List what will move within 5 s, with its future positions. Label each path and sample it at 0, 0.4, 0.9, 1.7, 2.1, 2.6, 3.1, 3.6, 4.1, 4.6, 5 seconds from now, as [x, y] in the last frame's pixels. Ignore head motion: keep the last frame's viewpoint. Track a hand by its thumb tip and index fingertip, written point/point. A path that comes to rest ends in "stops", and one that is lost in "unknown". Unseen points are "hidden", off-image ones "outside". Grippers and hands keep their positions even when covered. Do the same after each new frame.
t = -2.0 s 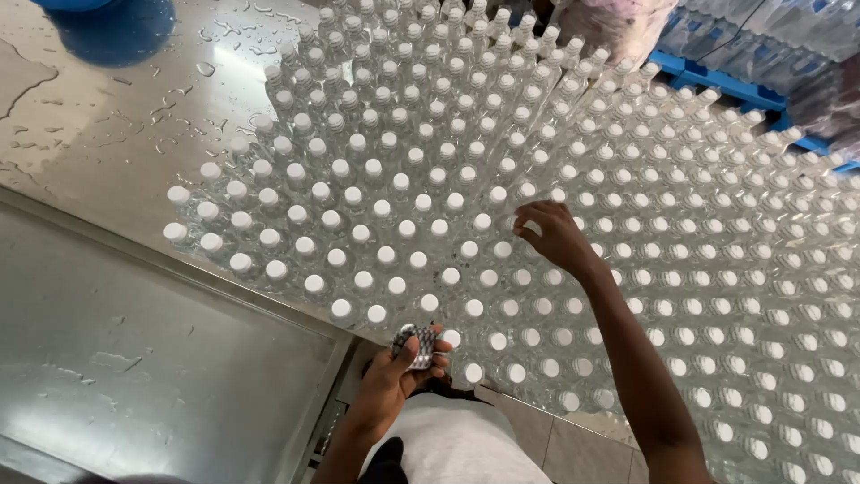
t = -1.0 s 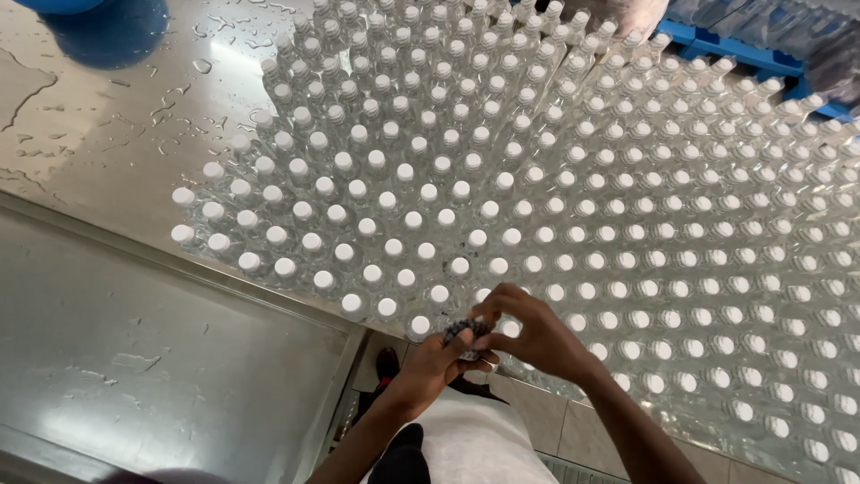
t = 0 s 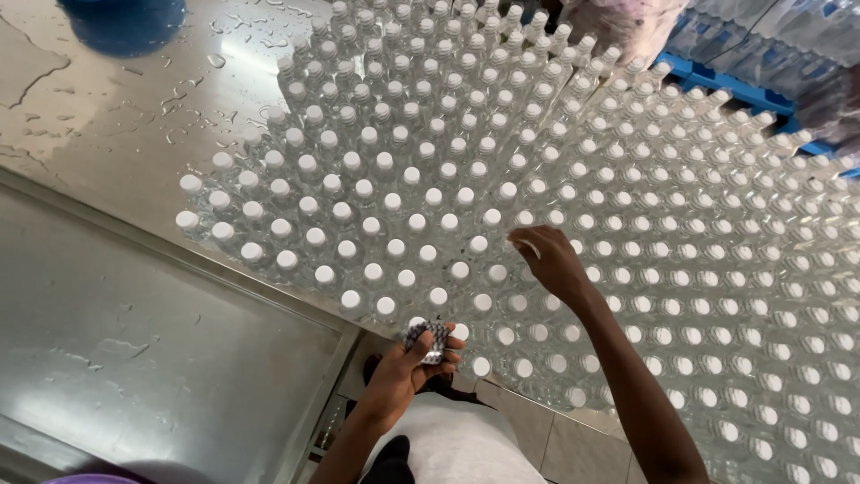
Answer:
stack of patterned plastic cap seals: [427, 342] [439, 346] [446, 342] [438, 342] [425, 341] [431, 342] [452, 351] [449, 356] [417, 350] [424, 350] [428, 355]
left hand: [427, 334]/[451, 328] [438, 338]/[461, 333] [444, 333]/[469, 330] [435, 333]/[461, 329] [422, 331]/[450, 328] [429, 333]/[455, 329] [461, 347]/[483, 348] [452, 347]/[474, 353] [417, 342]/[441, 338] [422, 342]/[445, 337] [431, 344]/[455, 344]
right hand: [516, 247]/[509, 237] [513, 257]/[516, 255] [484, 316]/[480, 298] [500, 267]/[490, 251] [500, 288]/[499, 280] [494, 290]/[499, 265] [465, 351]/[465, 338] [490, 328]/[489, 310] [486, 313]/[483, 308] [482, 317]/[472, 292] [463, 353]/[461, 327]

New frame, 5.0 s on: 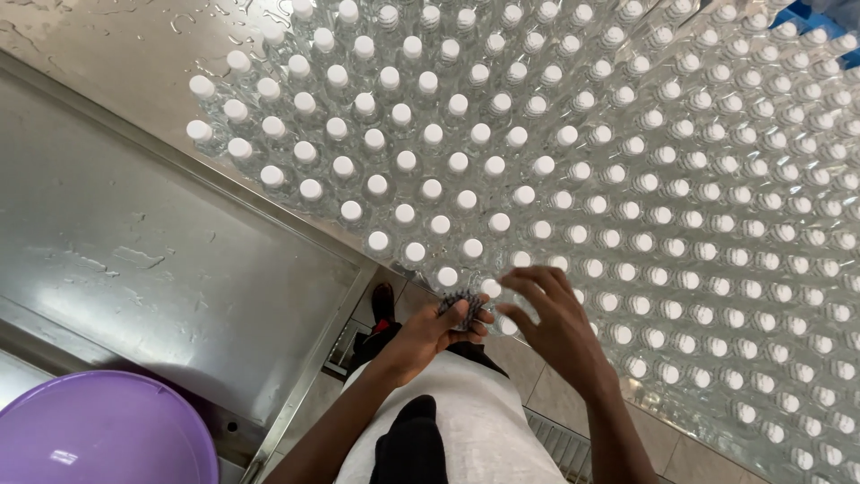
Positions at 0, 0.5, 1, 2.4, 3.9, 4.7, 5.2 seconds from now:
stack of patterned plastic cap seals: [460, 312] [466, 327] [422, 315] [423, 333] [393, 302] [390, 295] [418, 300]
left hand: [465, 302]/[488, 302] [472, 323]/[491, 336] [426, 308]/[447, 300] [431, 332]/[451, 351] [395, 293]/[424, 304] [389, 286]/[419, 280] [419, 288]/[444, 278]
right hand: [498, 315]/[499, 287] [498, 315]/[499, 296] [493, 307]/[491, 303] [453, 332]/[451, 316] [413, 316]/[417, 293] [474, 236]/[457, 225] [480, 263]/[471, 247]

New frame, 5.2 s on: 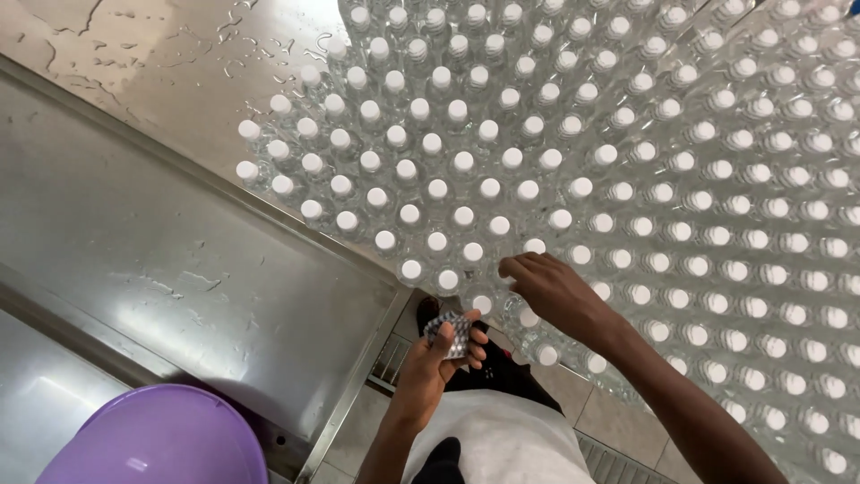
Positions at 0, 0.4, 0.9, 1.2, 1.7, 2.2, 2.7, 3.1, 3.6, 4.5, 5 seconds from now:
stack of patterned plastic cap seals: [447, 336] [460, 343] [475, 351] [481, 326] [492, 317] [492, 321] [471, 265] [375, 122] [474, 286] [472, 326] [439, 327]
left hand: [446, 326]/[474, 312] [459, 336]/[485, 319] [484, 353]/[507, 367] [487, 327]/[504, 327] [513, 321]/[504, 287] [504, 312]/[512, 340] [460, 242]/[503, 240] [331, 103]/[423, 60] [472, 271]/[507, 265] [468, 311]/[504, 307] [431, 313]/[469, 305]
right hand: [512, 294]/[502, 279] [540, 294]/[482, 265] [499, 353]/[497, 339] [536, 298]/[540, 283] [532, 241]/[523, 230] [532, 264]/[530, 251] [531, 264]/[525, 243] [537, 267]/[521, 242] [547, 268]/[530, 248] [558, 223]/[550, 214] [559, 233]/[562, 230]

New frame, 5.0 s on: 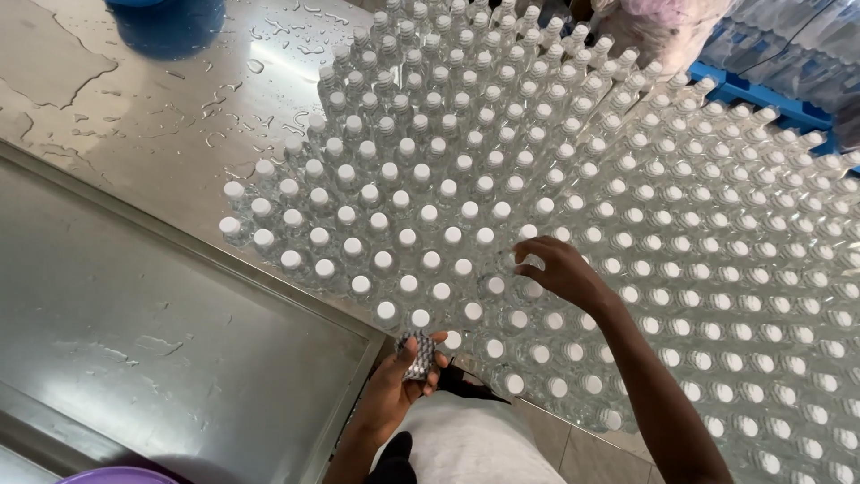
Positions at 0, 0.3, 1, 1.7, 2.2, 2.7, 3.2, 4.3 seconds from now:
stack of patterned plastic cap seals: [418, 356] [417, 350] [451, 345] [452, 350] [411, 353] [407, 352] [423, 350] [435, 336]
left hand: [410, 341]/[443, 336] [410, 336]/[443, 332] [450, 338]/[476, 346] [452, 343]/[479, 343] [410, 346]/[434, 335] [404, 344]/[429, 334] [423, 345]/[448, 333] [433, 326]/[456, 323]
right hand: [516, 269]/[518, 266] [514, 270]/[505, 245] [461, 350]/[460, 331] [493, 321]/[484, 303] [532, 223]/[522, 217] [531, 240]/[534, 240] [535, 252]/[532, 237] [549, 195]/[545, 187]

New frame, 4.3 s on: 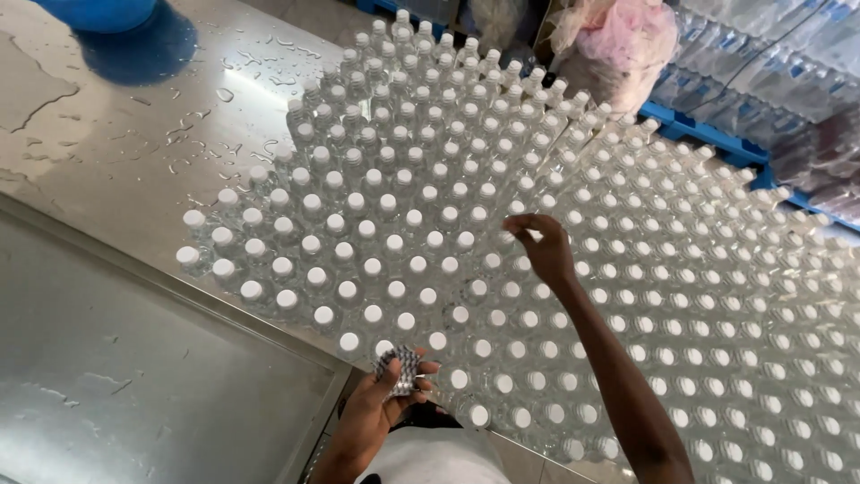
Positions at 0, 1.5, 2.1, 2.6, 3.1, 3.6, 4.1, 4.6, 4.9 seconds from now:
stack of patterned plastic cap seals: [398, 370] [379, 376] [379, 375] [417, 371] [400, 379] [371, 382] [379, 381] [404, 374] [412, 380]
left hand: [395, 360]/[420, 355] [371, 365]/[398, 353] [370, 367]/[399, 353] [415, 365]/[445, 364] [396, 372]/[427, 362] [364, 377]/[397, 361] [371, 376]/[403, 361] [400, 368]/[435, 360] [407, 373]/[436, 374]
right hand: [509, 228]/[506, 221] [509, 244]/[514, 240] [503, 249]/[501, 214] [426, 370]/[418, 350] [457, 279]/[448, 265] [467, 245]/[463, 237] [467, 245]/[469, 240] [420, 369]/[410, 353] [431, 360]/[424, 343]

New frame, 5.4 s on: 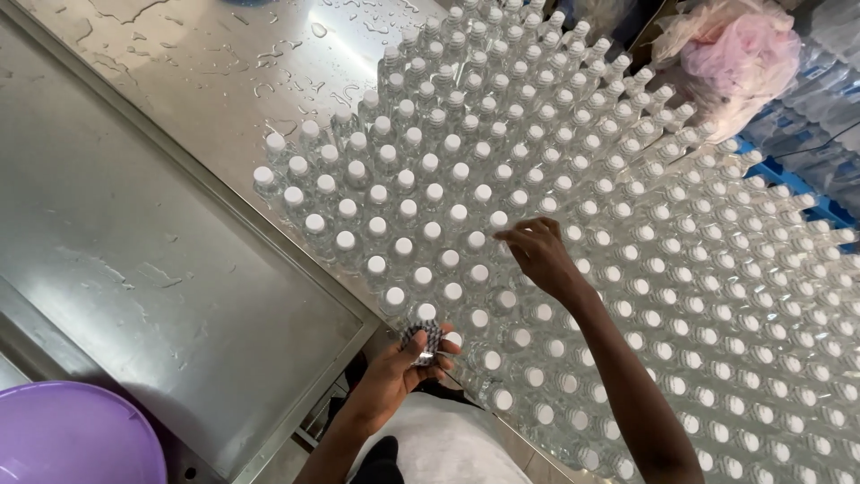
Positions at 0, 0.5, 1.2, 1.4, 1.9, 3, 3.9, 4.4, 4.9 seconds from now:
stack of patterned plastic cap seals: [423, 342] [421, 344] [438, 343] [448, 349] [426, 342] [413, 342] [422, 346] [398, 343] [401, 343]
left hand: [420, 332]/[449, 331] [419, 336]/[449, 334] [438, 335]/[467, 333] [449, 342]/[475, 348] [427, 333]/[451, 331] [411, 333]/[440, 328] [417, 336]/[445, 342] [391, 331]/[422, 328] [395, 331]/[425, 329]
right hand: [507, 246]/[495, 237] [512, 259]/[512, 250] [474, 336]/[470, 310] [459, 348]/[455, 331] [480, 280]/[473, 270] [486, 283]/[484, 278] [457, 314]/[451, 303] [459, 292]/[449, 286] [458, 304]/[454, 292]

